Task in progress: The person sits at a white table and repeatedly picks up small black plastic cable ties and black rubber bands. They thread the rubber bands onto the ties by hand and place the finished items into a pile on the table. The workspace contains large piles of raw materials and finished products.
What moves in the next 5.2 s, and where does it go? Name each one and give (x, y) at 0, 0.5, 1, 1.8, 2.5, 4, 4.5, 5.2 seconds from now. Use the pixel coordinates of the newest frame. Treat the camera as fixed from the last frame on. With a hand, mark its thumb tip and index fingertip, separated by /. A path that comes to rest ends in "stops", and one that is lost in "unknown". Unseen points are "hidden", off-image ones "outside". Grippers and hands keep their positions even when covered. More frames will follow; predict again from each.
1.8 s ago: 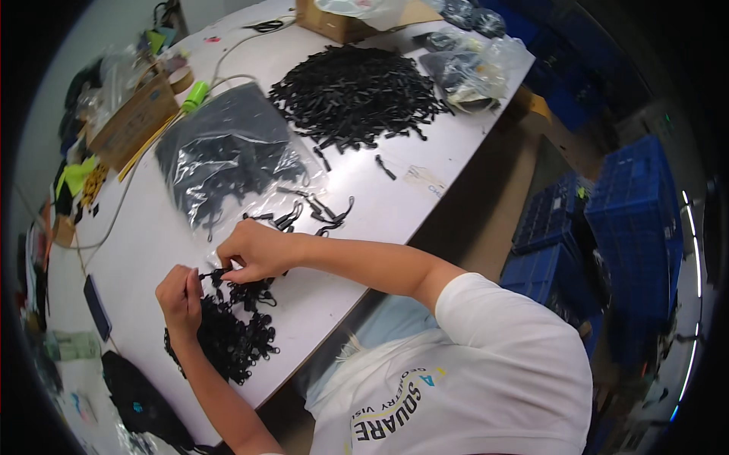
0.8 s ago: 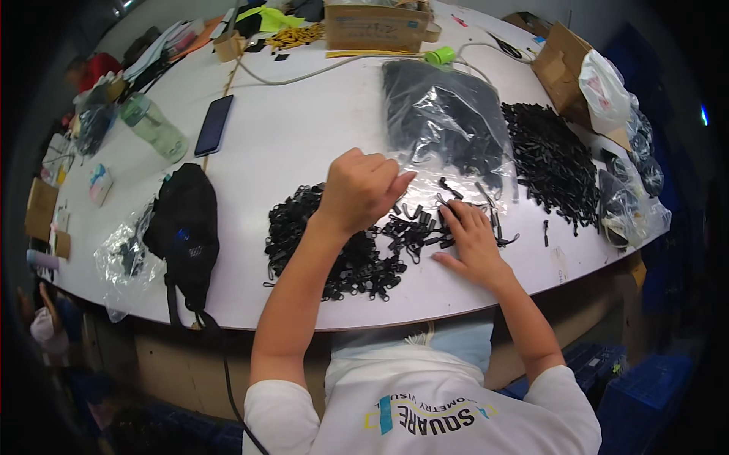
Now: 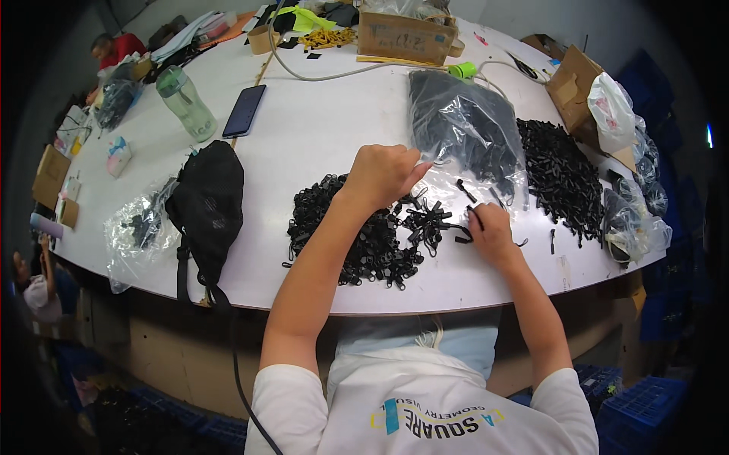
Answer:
bunch of black looped ties: (475, 217) (504, 194) (457, 218) (453, 233) (476, 197) (458, 201) (454, 204) (463, 211)
small black ring piece: hidden hidden hidden hidden hidden hidden (407, 190) (434, 202)
left hand: (426, 168)/(405, 169) (419, 174)/(401, 168) (429, 179)/(409, 176) (428, 183)/(411, 182) (426, 188)/(406, 183) (397, 198)/(394, 186) (406, 191)/(400, 189) (426, 199)/(428, 200)
right hand: (469, 213)/(476, 218) (509, 173)/(509, 196) (452, 234)/(454, 210) (452, 236)/(453, 226) (471, 199)/(464, 203) (450, 206)/(458, 213) (443, 209)/(443, 207) (447, 210)/(445, 201)

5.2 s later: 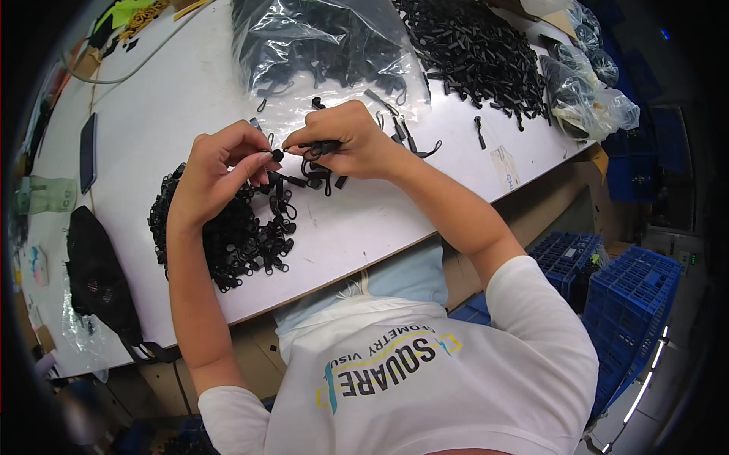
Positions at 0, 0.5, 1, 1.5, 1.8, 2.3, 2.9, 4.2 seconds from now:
bunch of black looped ties: (321, 148) (321, 155) (326, 155) (333, 148) (334, 152) (331, 153) (325, 145) (291, 148)
small black ring piece: (277, 155) (284, 168) (294, 170) (297, 166) (299, 168) (304, 170) hidden hidden
left hand: (263, 157)/(267, 156) (273, 168)/(276, 162) (278, 175)/(279, 167) (284, 172)/(287, 167) (289, 173)/(293, 165) (292, 175)/(294, 166) (300, 144)/(300, 172) (267, 148)/(283, 129)
right hand: (298, 156)/(288, 148) (301, 175)/(293, 168) (304, 175)/(301, 167) (309, 165)/(302, 160) (311, 172)/(306, 169) (313, 174)/(315, 173) (313, 155)/(309, 138) (301, 158)/(294, 144)

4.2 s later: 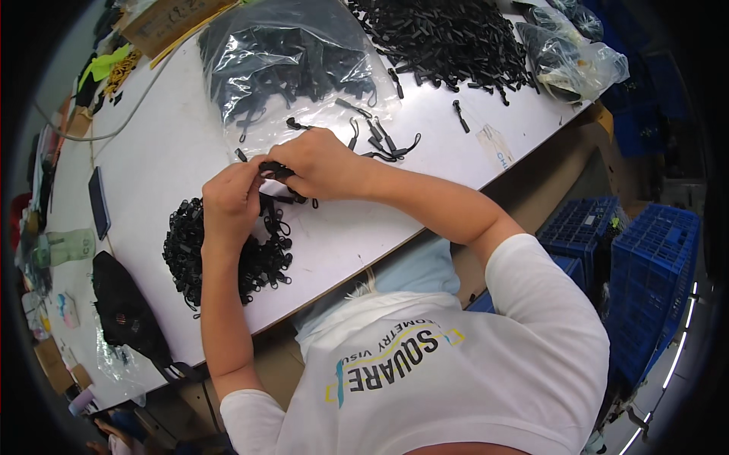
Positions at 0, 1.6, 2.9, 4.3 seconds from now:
bunch of black looped ties: (276, 171) (268, 183) (305, 112) (296, 166)
left hand: (254, 175)/(264, 156) (245, 172)/(248, 168) (219, 170)/(204, 177) (254, 179)/(252, 180)
right hand: (286, 177)/(278, 166) (278, 197)/(282, 179) (288, 114)/(301, 134) (282, 171)/(289, 161)

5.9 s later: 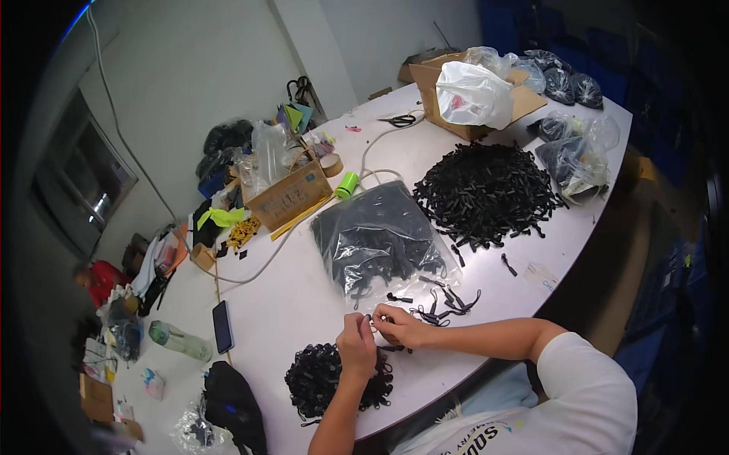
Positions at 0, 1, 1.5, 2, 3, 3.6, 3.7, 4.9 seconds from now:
left hand: (364, 317)/(361, 319) (335, 314)/(334, 318) (339, 314)/(337, 318) (370, 319)/(367, 322) (370, 317)/(366, 319) (354, 317)/(350, 321) (355, 317)/(351, 322) (364, 318)/(363, 320)
right hand: (373, 321)/(377, 327) (379, 340)/(383, 342) (375, 338)/(379, 328) (381, 341)/(381, 326) (386, 333)/(379, 326) (369, 327)/(378, 325) (370, 323)/(379, 322) (386, 317)/(386, 315)

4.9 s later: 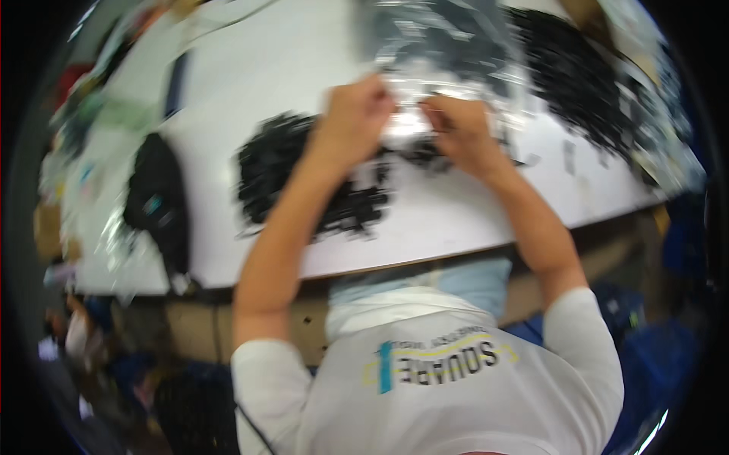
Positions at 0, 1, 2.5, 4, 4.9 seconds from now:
bunch of black looped ties: (437, 118) (418, 130) (412, 136) (409, 134) (420, 136)
left hand: (394, 100)/(388, 102) (407, 112)/(400, 121) (403, 112)/(393, 119) (397, 113)/(389, 122) (403, 105)/(396, 120)
right hand: (422, 114)/(423, 111) (426, 137)/(419, 128) (417, 138)/(415, 132) (412, 137)/(407, 132) (402, 125)/(412, 124)

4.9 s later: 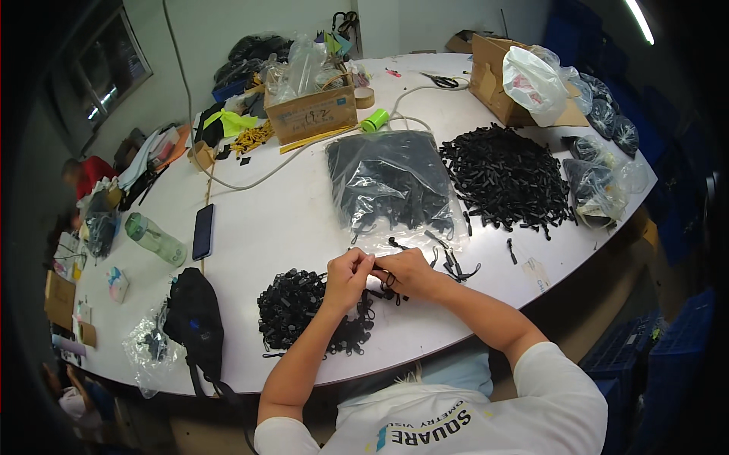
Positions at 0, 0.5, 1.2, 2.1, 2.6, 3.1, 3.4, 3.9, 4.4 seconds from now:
left hand: (371, 257)/(368, 268) (374, 266)/(372, 277) (371, 258)/(376, 251) (367, 266)/(371, 260) (364, 263)/(366, 258) (365, 263)/(369, 257) (369, 263)/(375, 251) (372, 261)/(376, 251) (387, 267)/(385, 264)

